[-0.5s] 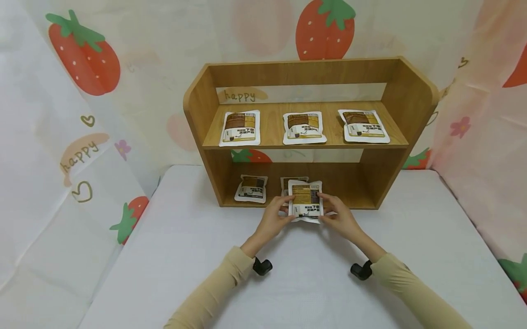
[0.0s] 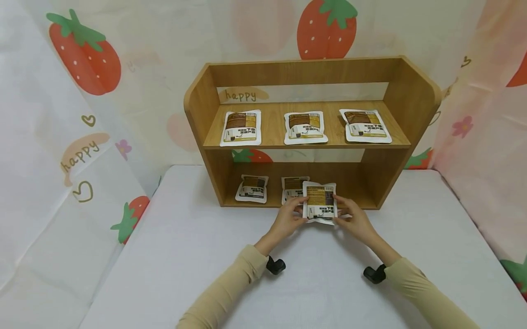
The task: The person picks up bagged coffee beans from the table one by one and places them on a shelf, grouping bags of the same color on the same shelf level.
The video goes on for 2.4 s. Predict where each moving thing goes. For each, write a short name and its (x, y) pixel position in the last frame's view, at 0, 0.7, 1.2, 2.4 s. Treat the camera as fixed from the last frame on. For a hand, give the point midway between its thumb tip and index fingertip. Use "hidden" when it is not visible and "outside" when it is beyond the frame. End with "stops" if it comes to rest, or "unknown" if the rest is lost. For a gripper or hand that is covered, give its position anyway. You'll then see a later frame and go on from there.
white and yellow-brown coffee bag: (319, 203) (337, 204) (343, 202) (347, 193)
left hand: (302, 205) (317, 207) (323, 205) (331, 199)
right hand: (326, 205) (342, 209) (348, 207) (352, 198)

